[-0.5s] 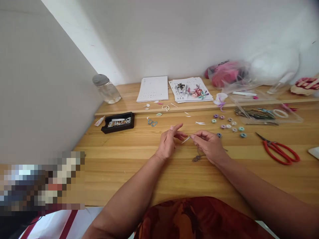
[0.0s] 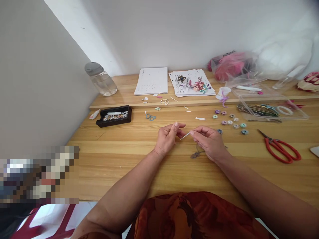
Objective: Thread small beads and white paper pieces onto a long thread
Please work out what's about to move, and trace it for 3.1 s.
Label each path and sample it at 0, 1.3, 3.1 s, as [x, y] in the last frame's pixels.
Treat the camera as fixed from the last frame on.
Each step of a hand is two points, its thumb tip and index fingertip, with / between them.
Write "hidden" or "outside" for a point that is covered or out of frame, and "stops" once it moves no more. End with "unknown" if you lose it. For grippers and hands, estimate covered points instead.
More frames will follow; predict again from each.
long thin thread: [196, 144] [194, 142] [177, 120]
left hand: [178, 122]/[185, 126] [192, 133]/[190, 131] [159, 105]/[160, 108]
right hand: [191, 131]/[193, 136] [190, 132]/[191, 136] [186, 149]/[181, 131]

